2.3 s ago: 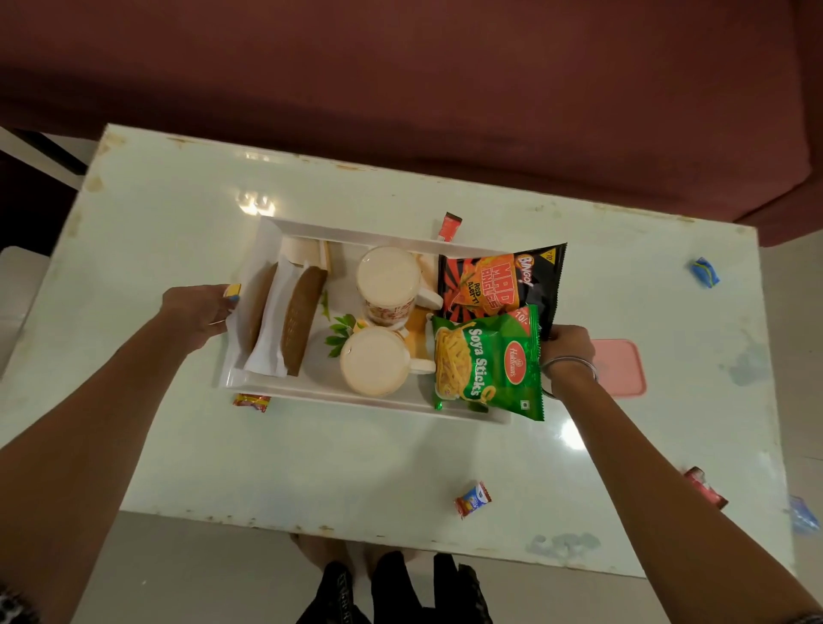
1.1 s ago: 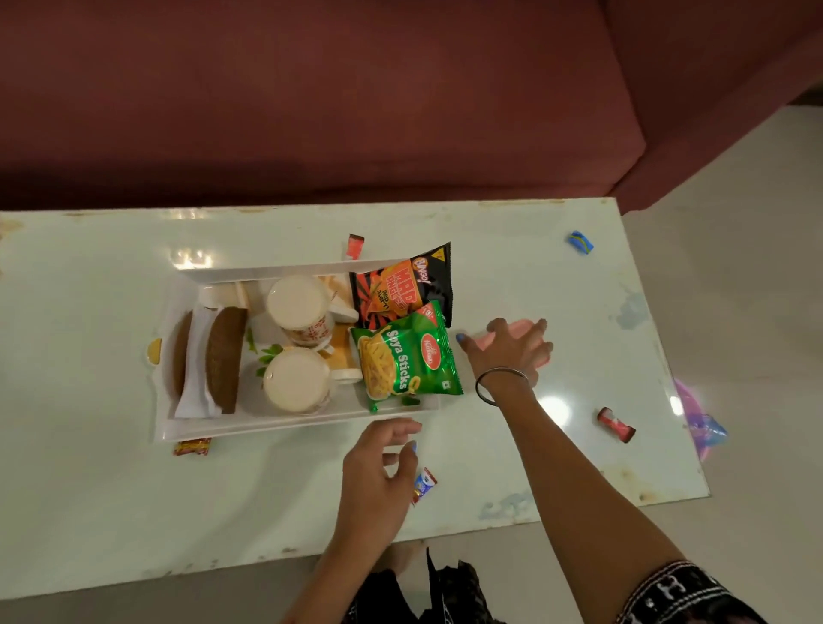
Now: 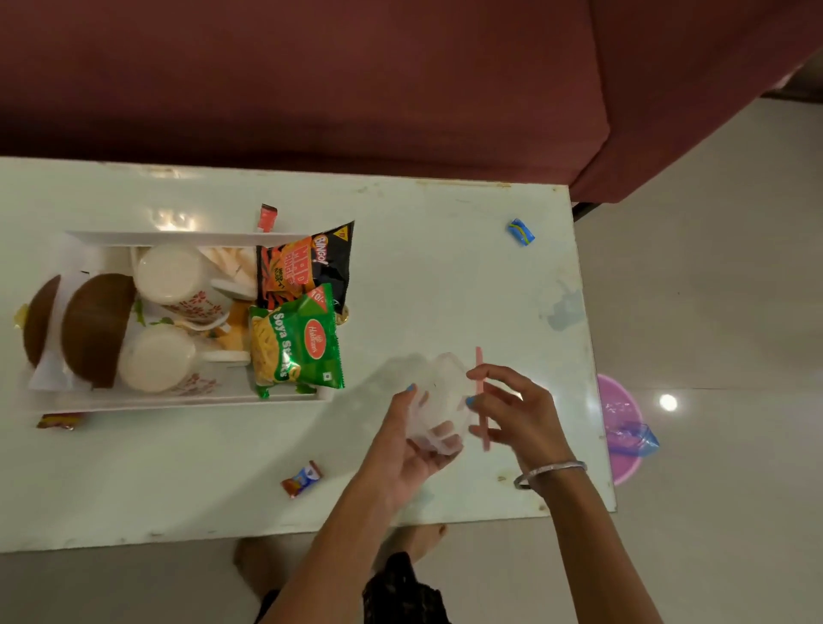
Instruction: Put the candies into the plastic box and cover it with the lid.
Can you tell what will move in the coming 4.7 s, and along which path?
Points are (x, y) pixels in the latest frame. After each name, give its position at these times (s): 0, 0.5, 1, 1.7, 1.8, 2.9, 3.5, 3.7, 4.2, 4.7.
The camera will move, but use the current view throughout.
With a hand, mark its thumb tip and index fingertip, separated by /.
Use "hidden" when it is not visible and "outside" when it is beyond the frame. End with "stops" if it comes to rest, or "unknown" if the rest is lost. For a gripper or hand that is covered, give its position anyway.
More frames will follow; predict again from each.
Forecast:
pink plastic lid: (482, 398) (541, 335) (538, 342) stops
clear plastic box: (437, 405) (434, 394) (438, 367) stops
red wrapped candy: (525, 429) (525, 429) (462, 438) (366, 451) (346, 449) (316, 447) (369, 443) (390, 431) (444, 389) (445, 385)
blue and brown wrapped candy: (302, 480) (302, 480) (302, 480) (253, 471) (215, 476) hidden hidden hidden hidden (458, 361)
gold, brown and blue wrapped candy: (59, 421) (59, 421) (59, 421) (59, 421) (59, 421) (143, 456) (342, 440) (351, 436) (384, 421) (440, 363)
left hand: (421, 386)/(438, 396) (425, 384)/(448, 404) (379, 428)/(381, 436) (258, 470)/(250, 455) (212, 473)/(199, 458) (153, 467)/(149, 460) (366, 475)/(377, 460) (364, 457)/(366, 448) (398, 413)/(390, 404) (441, 369)/(437, 356)
right hand: (473, 399)/(473, 376) (507, 347)/(528, 334) (502, 359)/(506, 351) (363, 460)/(365, 449) (343, 457)/(343, 448) (302, 457)/(304, 446) (359, 453)/(357, 447) (382, 436)/(382, 432) (441, 389)/(442, 386) (494, 351)/(487, 345)

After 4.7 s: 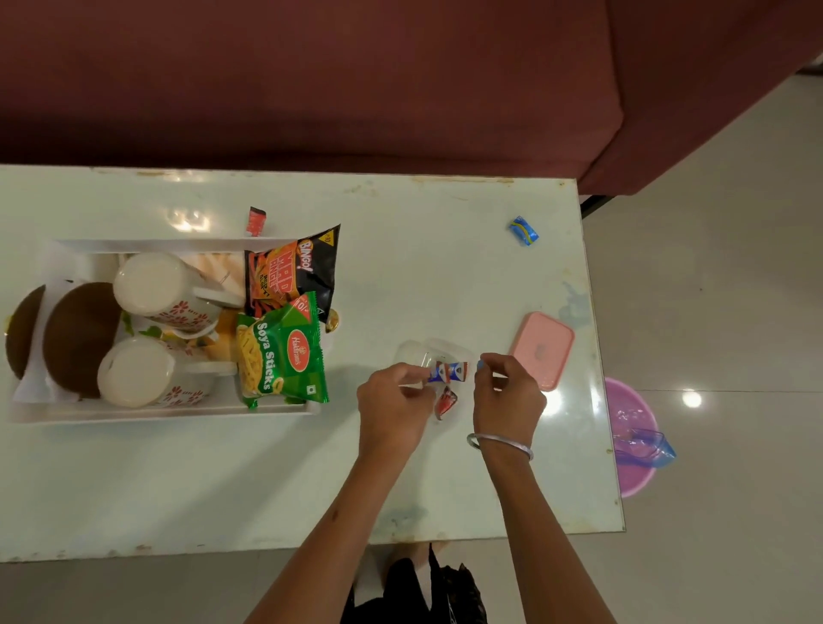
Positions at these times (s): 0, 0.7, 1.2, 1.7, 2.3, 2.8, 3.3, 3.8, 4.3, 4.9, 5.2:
pink plastic lid: (541, 350) (541, 350) (541, 350) (541, 350) (541, 350) (541, 350) (541, 350) (529, 344) (440, 381) (424, 387) (417, 399)
clear plastic box: (437, 373) (437, 373) (437, 373) (437, 373) (437, 373) (437, 373) (437, 373) (437, 373) (414, 389) (421, 397) (417, 403)
blue wrapped candy: (522, 230) (513, 238) (487, 323) (416, 385) (416, 385) (416, 385) (416, 385) (416, 385) hidden hidden hidden
red wrapped candy: (256, 220) (256, 220) (256, 220) (256, 220) (261, 216) (286, 188) (357, 284) (424, 373) hidden hidden hidden
left hand: (431, 382)/(427, 368) (410, 391)/(412, 375) (394, 401)/(403, 385) (292, 289)/(292, 270) (265, 225)/(249, 206) (288, 189)/(284, 172) (423, 364)/(420, 354) (391, 384)/(390, 352) (403, 413)/(401, 385) (399, 432)/(401, 397) (417, 451)/(374, 355)
right hand: (488, 363)/(481, 356) (509, 270)/(513, 253) (496, 340)/(485, 333) (460, 404)/(454, 383) (436, 382)/(443, 361) (447, 378)/(451, 357) (494, 381)/(502, 365) (495, 363)/(541, 343) (405, 407)/(457, 358) (395, 411)/(437, 370) (407, 438)/(444, 357)

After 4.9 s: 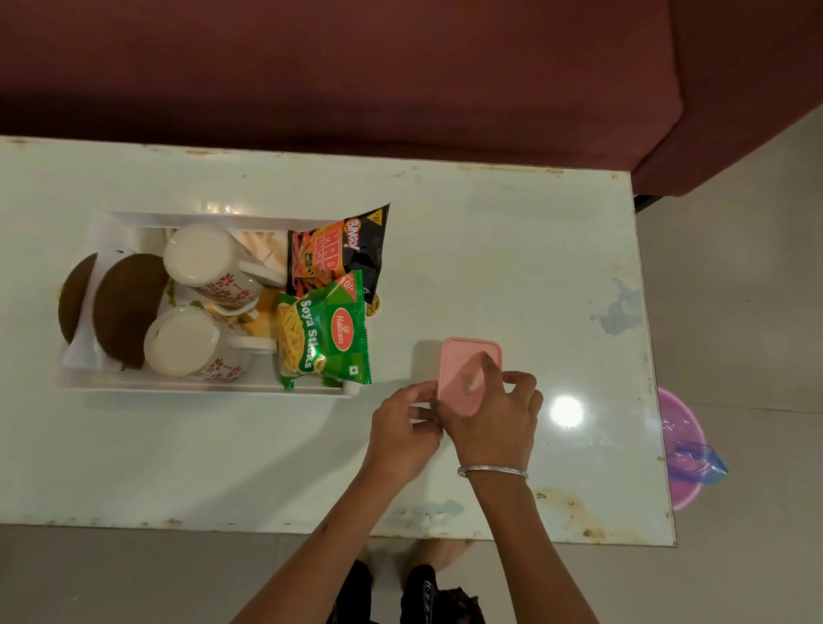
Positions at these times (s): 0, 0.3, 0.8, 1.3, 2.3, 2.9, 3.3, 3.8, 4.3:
pink plastic lid: (468, 376) (461, 387) (462, 388) (462, 387) (474, 364) (408, 316) stops
clear plastic box: (460, 389) (456, 393) (458, 393) (459, 390) (471, 369) (407, 322) stops
left hand: (440, 421)/(444, 385) (461, 441)/(418, 339) (452, 440)/(439, 335) (450, 436)/(436, 337) (446, 440)/(419, 381) (384, 479)/(390, 457) (373, 477)/(379, 457) (284, 492)/(279, 465) (27, 362)/(40, 343)
right hand: (437, 399)/(482, 359) (449, 428)/(491, 345) (470, 445)/(485, 344) (471, 444)/(480, 346) (496, 389)/(496, 382) (437, 332)/(435, 327) (434, 332)/(436, 325) (376, 439)/(387, 429) (355, 389)/(356, 393)

